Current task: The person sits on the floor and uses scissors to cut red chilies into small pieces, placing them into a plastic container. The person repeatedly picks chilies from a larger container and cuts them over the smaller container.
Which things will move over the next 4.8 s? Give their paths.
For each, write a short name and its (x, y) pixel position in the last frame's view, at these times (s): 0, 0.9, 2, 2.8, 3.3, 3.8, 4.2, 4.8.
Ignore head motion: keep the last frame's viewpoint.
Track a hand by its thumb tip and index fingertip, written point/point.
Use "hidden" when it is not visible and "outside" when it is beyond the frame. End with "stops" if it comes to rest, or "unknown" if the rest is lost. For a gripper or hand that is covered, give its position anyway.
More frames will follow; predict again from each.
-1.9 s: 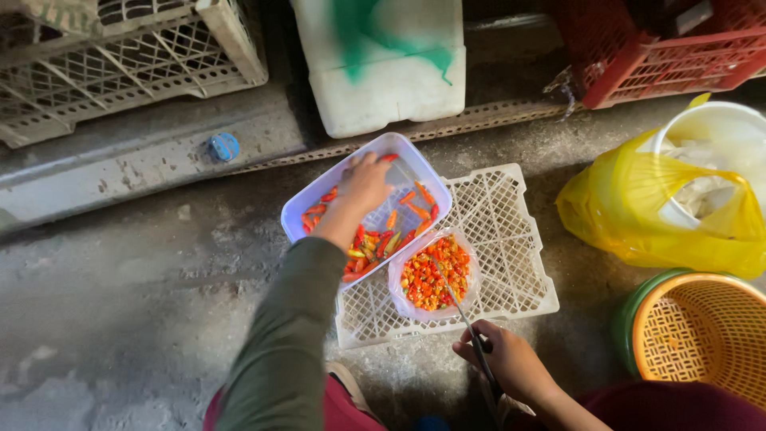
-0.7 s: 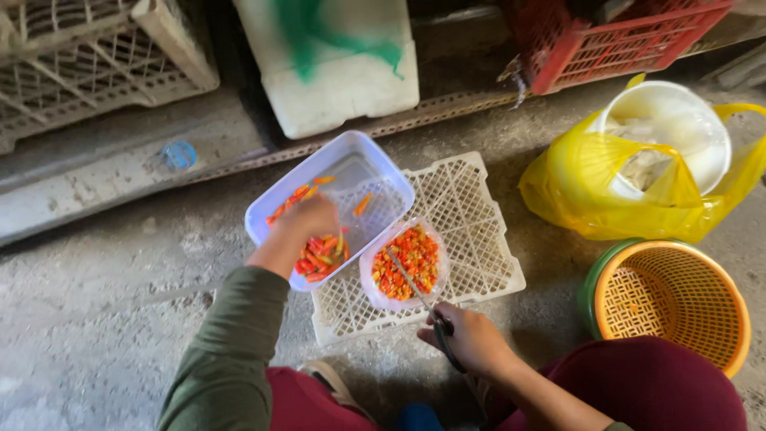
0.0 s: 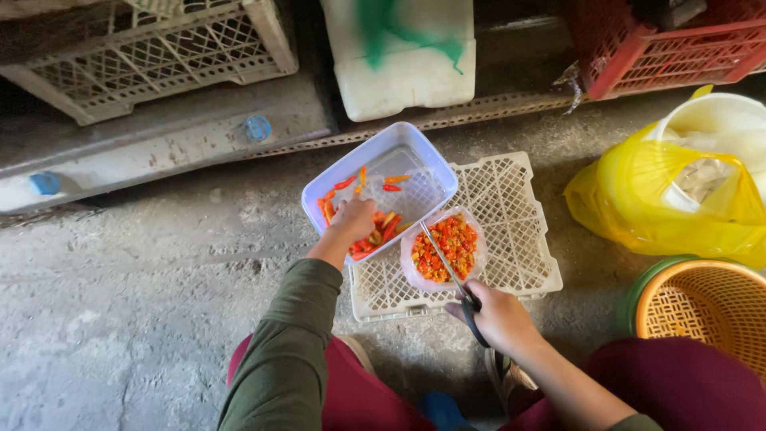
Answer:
handful of red and orange chilies: (370, 223) (363, 208) (416, 254) stops
left hand: (367, 222)/(370, 211) (367, 198)/(359, 190) (425, 262)/(424, 252) stops

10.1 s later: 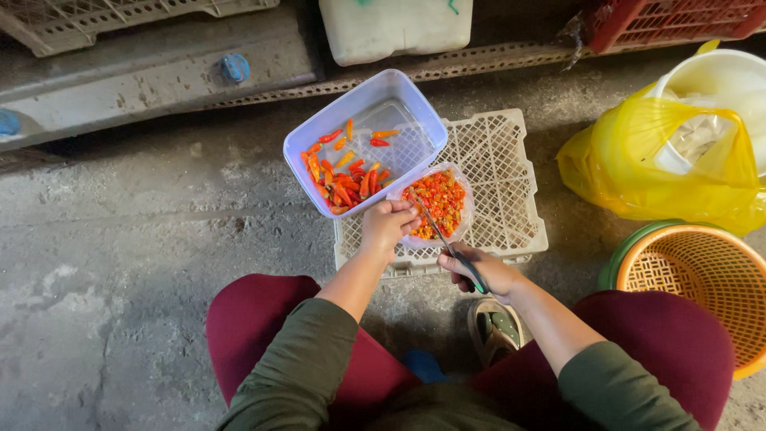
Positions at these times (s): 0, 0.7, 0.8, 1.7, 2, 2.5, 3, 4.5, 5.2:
black and green scissors: (449, 245) (444, 247) (443, 246) (439, 245) (441, 245) (444, 246) (456, 239) (475, 243) (453, 254)
handful of red chilies: hidden hidden hidden hidden hidden hidden (341, 185) (325, 146) (395, 232)
left hand: (413, 210)/(412, 207) (415, 213)/(413, 210) (414, 214)/(413, 210) (414, 213)/(411, 210) (410, 209)/(412, 205) (415, 210)/(410, 207) (349, 174)/(355, 167) (317, 133)/(321, 128) (410, 212)/(410, 206)
right hand: (439, 257)/(440, 264) (431, 260)/(440, 268) (432, 259)/(439, 266) (429, 259)/(437, 269) (431, 256)/(434, 261) (431, 260)/(440, 265) (439, 252)/(447, 255) (459, 258)/(463, 258) (438, 270)/(439, 263)

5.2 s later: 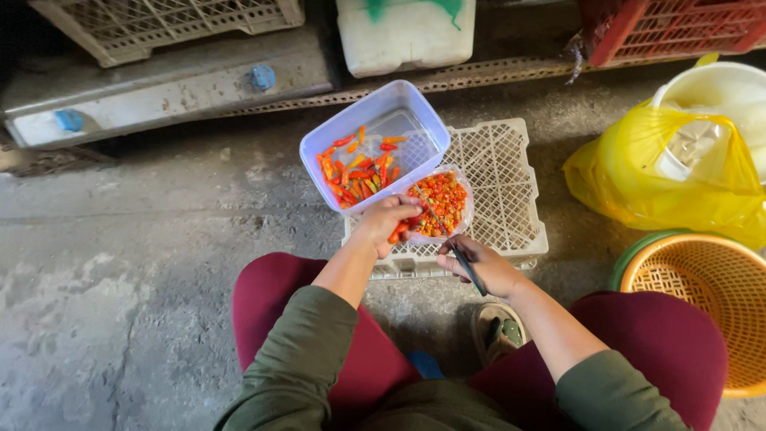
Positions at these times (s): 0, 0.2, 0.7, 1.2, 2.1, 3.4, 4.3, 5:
left hand: (416, 208)/(417, 204) (416, 217)/(419, 211) (419, 222)/(421, 217) (423, 223)/(424, 223) (424, 221)/(424, 220) (425, 221)/(423, 222) (421, 217)/(418, 217) (420, 214)/(418, 215)

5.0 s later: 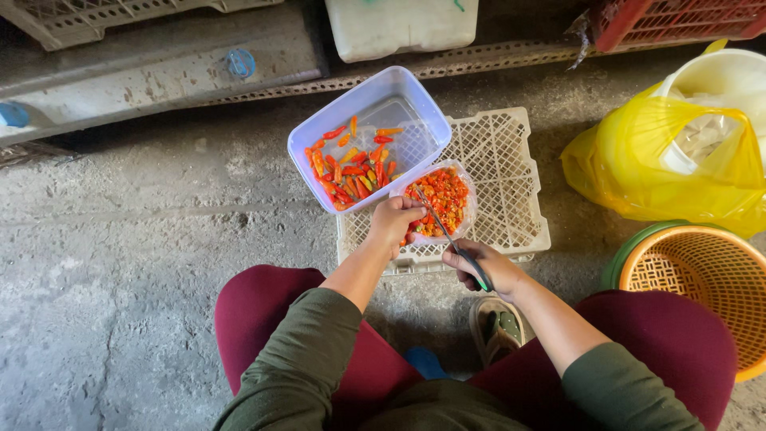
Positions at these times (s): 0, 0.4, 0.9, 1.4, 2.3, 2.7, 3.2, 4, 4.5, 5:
left hand: (423, 210)/(421, 210) (426, 210)/(422, 210) (408, 200)/(410, 194) (425, 212)/(425, 206) (427, 222)/(427, 212) (429, 222)/(430, 212) (425, 218)/(425, 210) (427, 218)/(428, 214) (427, 216)/(427, 220) (427, 215)/(424, 219)

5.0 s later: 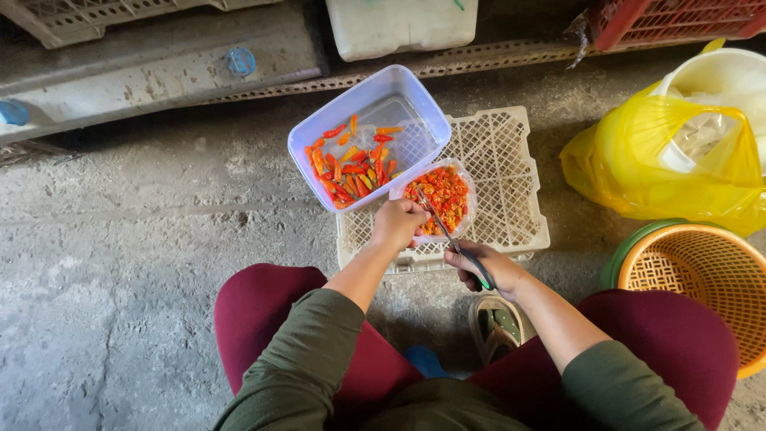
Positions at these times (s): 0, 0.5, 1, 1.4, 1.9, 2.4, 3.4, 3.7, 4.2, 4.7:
black and green scissors: (454, 242) (454, 241) (455, 242) (454, 243) (459, 242) (459, 238) (456, 241) (442, 206) (427, 178) (437, 175)
handful of red chilies: (416, 226) (416, 223) (417, 220) (417, 219) (412, 218) (412, 212) (411, 215) (392, 194) (378, 167) (378, 166)
left hand: (426, 214)/(423, 218) (423, 212)/(423, 216) (424, 209)/(421, 215) (427, 211)/(422, 217) (416, 201)/(416, 198) (414, 205)/(416, 190) (415, 211)/(419, 205) (398, 186)/(398, 179) (379, 166)/(381, 156) (378, 164)/(379, 157)
right hand: (446, 253)/(446, 260) (446, 254)/(446, 259) (448, 252)/(447, 260) (446, 254)/(447, 261) (448, 250)/(453, 259) (450, 248)/(453, 255) (443, 251)/(447, 253) (428, 225)/(446, 222) (415, 201)/(433, 195) (420, 189)/(425, 185)

